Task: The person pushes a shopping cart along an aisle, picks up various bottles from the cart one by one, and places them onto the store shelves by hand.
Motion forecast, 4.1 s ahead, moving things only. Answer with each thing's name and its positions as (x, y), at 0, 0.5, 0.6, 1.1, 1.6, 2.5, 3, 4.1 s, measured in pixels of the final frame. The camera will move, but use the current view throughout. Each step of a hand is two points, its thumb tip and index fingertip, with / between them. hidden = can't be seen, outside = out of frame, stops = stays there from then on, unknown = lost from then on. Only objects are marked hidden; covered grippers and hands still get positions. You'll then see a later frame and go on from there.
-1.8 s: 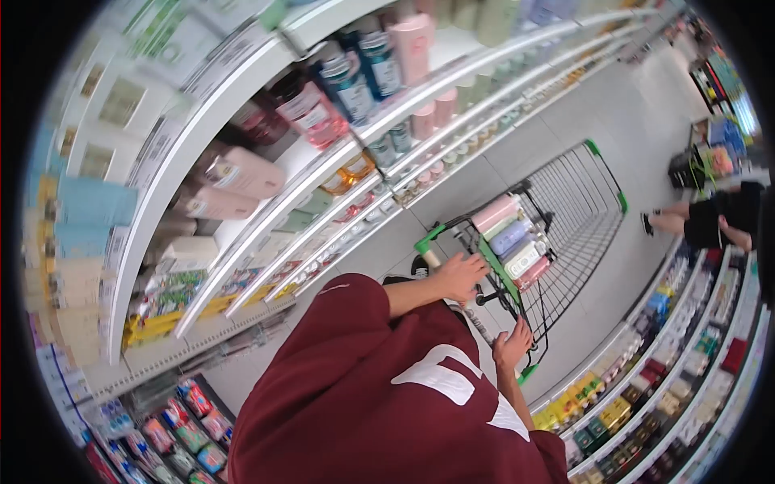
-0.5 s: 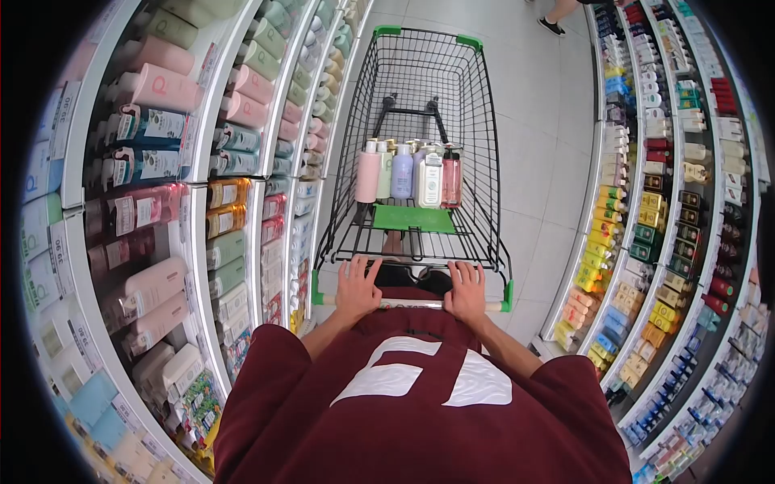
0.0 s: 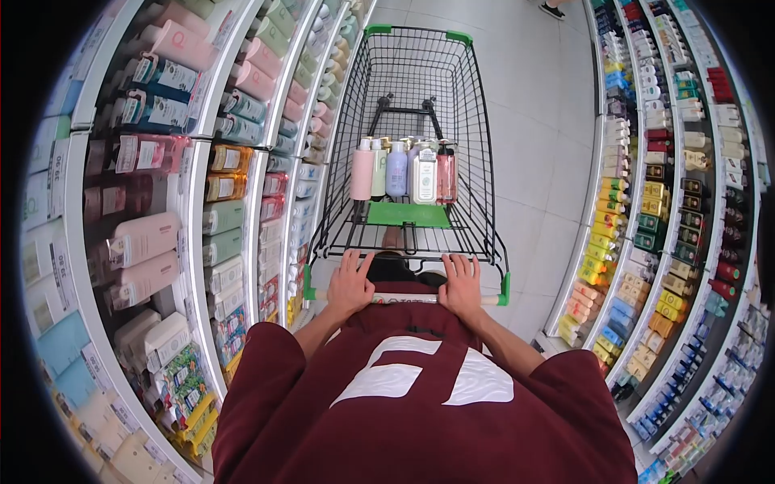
wire shopping cart with green trim: (412, 161) (398, 217) (398, 225) (394, 251) (390, 264) (389, 266) (383, 273) (370, 283)
white pump bottle: (424, 178) (424, 178) (424, 178) (424, 178) (424, 178) (424, 178) (424, 178) (408, 234)
left hand: (366, 283)/(370, 253) (359, 302)/(361, 277) (358, 303)/(360, 279) (350, 310)/(350, 288) (343, 318)/(343, 297) (341, 321)/(342, 300) (336, 328)/(338, 308) (349, 366)/(349, 347)
right hand: (443, 286)/(446, 256) (437, 303)/(438, 278) (436, 305)/(438, 282) (427, 314)/(429, 292) (417, 323)/(422, 302) (416, 325)/(419, 303) (410, 332)/(414, 311) (399, 267)/(420, 250)

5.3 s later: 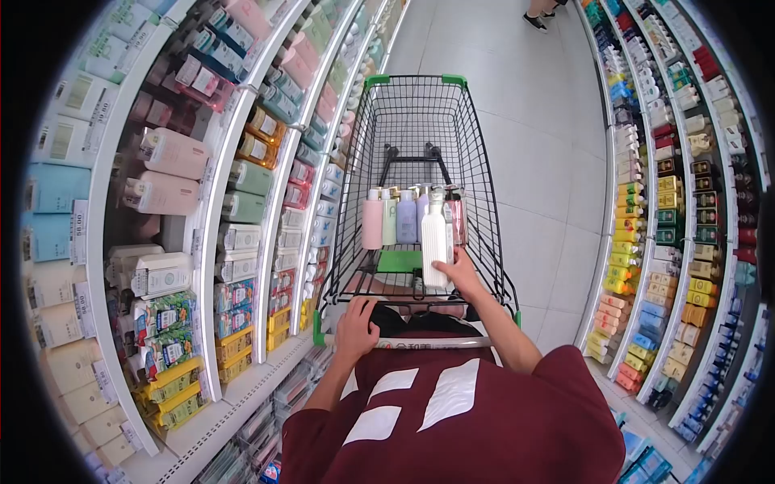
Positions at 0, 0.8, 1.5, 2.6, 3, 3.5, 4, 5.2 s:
wire shopping cart with green trim: (415, 206) (413, 171) stops
white pump bottle: (437, 246) (430, 265) (442, 269) (458, 278) (462, 277) (492, 274) (499, 294) (315, 287)
left hand: (372, 324)/(373, 301) (437, 291)/(412, 257) (438, 290)/(429, 252) (448, 294)/(440, 246) (452, 304)/(440, 246) (468, 367)/(492, 341) (456, 379)/(475, 363) (296, 338)/(255, 323)
right hand: (434, 264)/(444, 250) (426, 300)/(448, 270) (448, 282)/(445, 265) (483, 303)/(472, 267) (482, 310)/(484, 267) (546, 300)/(487, 263) (545, 325)/(481, 278) (291, 337)/(295, 292)

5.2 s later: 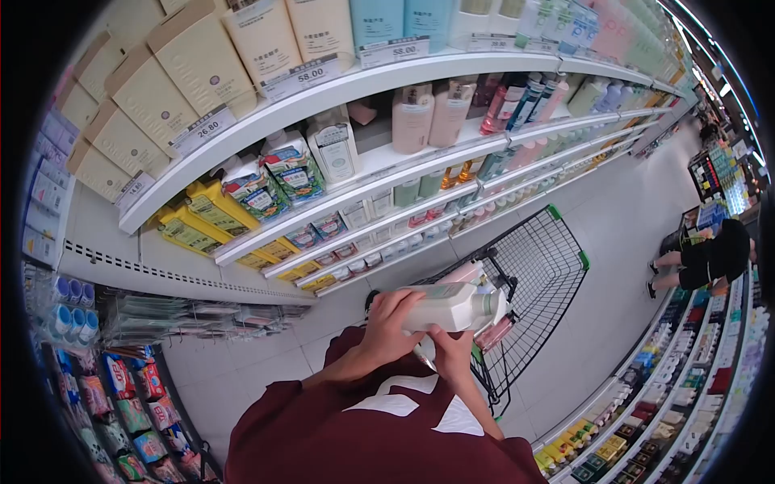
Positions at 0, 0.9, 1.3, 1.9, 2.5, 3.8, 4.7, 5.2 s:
wire shopping cart with green trim: (515, 296) (515, 296) (515, 296) (515, 296) (515, 296) (511, 293) (523, 287) (531, 275)
white pump bottle: (446, 307) (409, 152) (398, 151) (381, 155) (380, 157) (376, 139) stops
left hand: (423, 328)/(422, 294) (372, 196)/(367, 150) (365, 192)/(358, 150) (366, 188)/(358, 149) (364, 187)/(358, 148) (425, 320)/(441, 311) (454, 307)/(455, 300) (473, 288)/(472, 283)
right hand: (431, 327)/(448, 301) (375, 161)/(402, 149) (364, 156)/(404, 136) (359, 147)/(398, 126) (363, 147)/(394, 130) (470, 357)/(471, 356) (480, 351)/(480, 344) (495, 333)/(495, 327)

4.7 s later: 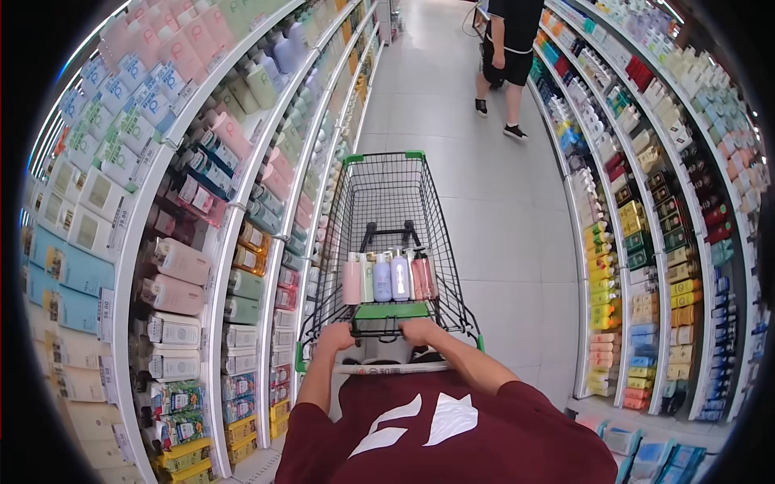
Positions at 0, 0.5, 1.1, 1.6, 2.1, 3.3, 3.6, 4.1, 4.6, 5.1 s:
wire shopping cart with green trim: (390, 252) (382, 233) (372, 211) (374, 196) (385, 181) (389, 174) (393, 181) stops
clear pink bottle with black pump: (423, 276) (423, 276) (423, 276) (423, 276) (422, 226) (409, 199) (381, 208) (324, 218) (310, 229) (310, 233)
left hand: (352, 340)/(350, 332) (345, 313)/(343, 308) (336, 281)/(335, 279) (336, 263)/(334, 261) (353, 249)/(346, 250) (355, 232)/(353, 233) (351, 212)/(351, 204) (262, 226)/(290, 214) (243, 238)/(272, 225) (249, 239)/(269, 221)
right hand: (408, 339)/(405, 333) (401, 315)/(399, 309) (393, 284)/(391, 279) (387, 268)/(389, 262) (412, 223)/(417, 222) (391, 183)/(399, 176) (342, 185)/(354, 171) (282, 207)/(292, 190) (267, 207)/(261, 208) (254, 190)/(250, 187)

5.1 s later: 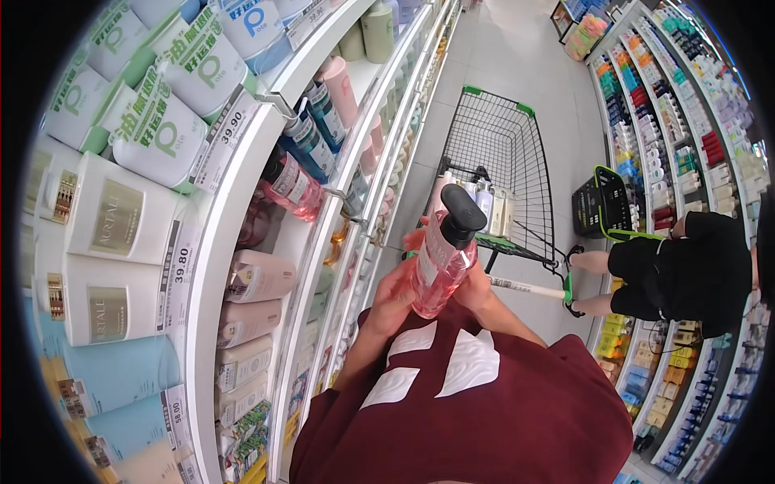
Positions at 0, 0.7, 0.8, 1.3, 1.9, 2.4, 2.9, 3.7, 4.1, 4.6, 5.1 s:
clear pink bottle with black pump: (443, 259) (434, 249) (436, 245) (445, 248) (442, 249) (438, 245) (422, 233) (448, 244) (449, 245) (417, 241) (378, 258)
left hand: (412, 291)/(423, 255) (417, 301)/(407, 255) (425, 298)/(407, 253) (437, 312)/(413, 260) (434, 310)/(411, 262) (427, 308)/(407, 257) (416, 295)/(393, 259) (429, 309)/(413, 272) (428, 310)/(415, 275) (433, 295)/(402, 248) (377, 297)/(359, 250)
right hand: (467, 253)/(423, 218) (479, 246)/(448, 211) (467, 258)/(446, 214) (467, 248)/(443, 217) (464, 250)/(438, 218) (464, 228)/(428, 219) (436, 254)/(445, 199) (494, 215)/(425, 212) (494, 221)/(426, 215) (441, 257)/(421, 209) (373, 298)/(372, 233)

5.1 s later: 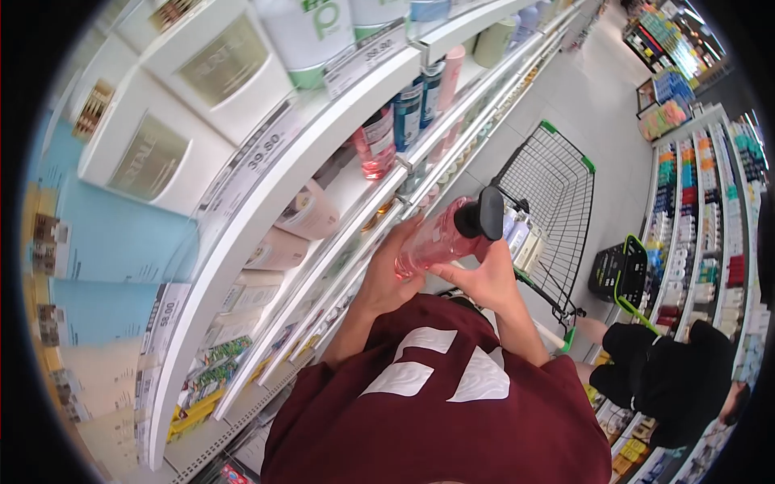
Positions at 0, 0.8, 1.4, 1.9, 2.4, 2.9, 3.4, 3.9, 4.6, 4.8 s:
wire shopping cart with green trim: (535, 224) (535, 224) (535, 224) (535, 224) (535, 224) (528, 225) (524, 222) (526, 212) (541, 196) (544, 191)
clear pink bottle with black pump: (442, 237) (351, 181) (344, 172) stops
left hand: (422, 275)/(422, 224) (376, 250)/(337, 208) (377, 234)/(334, 197) (376, 236)/(339, 194) (395, 252)/(393, 225) (487, 269)/(493, 245) (491, 255)/(489, 247) (503, 240)/(500, 234) (523, 210)/(520, 204) (528, 198)/(524, 194)
right hand: (430, 272)/(452, 211) (342, 208)/(364, 158) (338, 197)/(359, 151) (342, 193)/(364, 156) (497, 247)/(506, 237) (526, 279)/(530, 281) (524, 282)/(529, 280) (533, 269)/(539, 271) (556, 237)/(559, 239) (558, 228)/(562, 231)

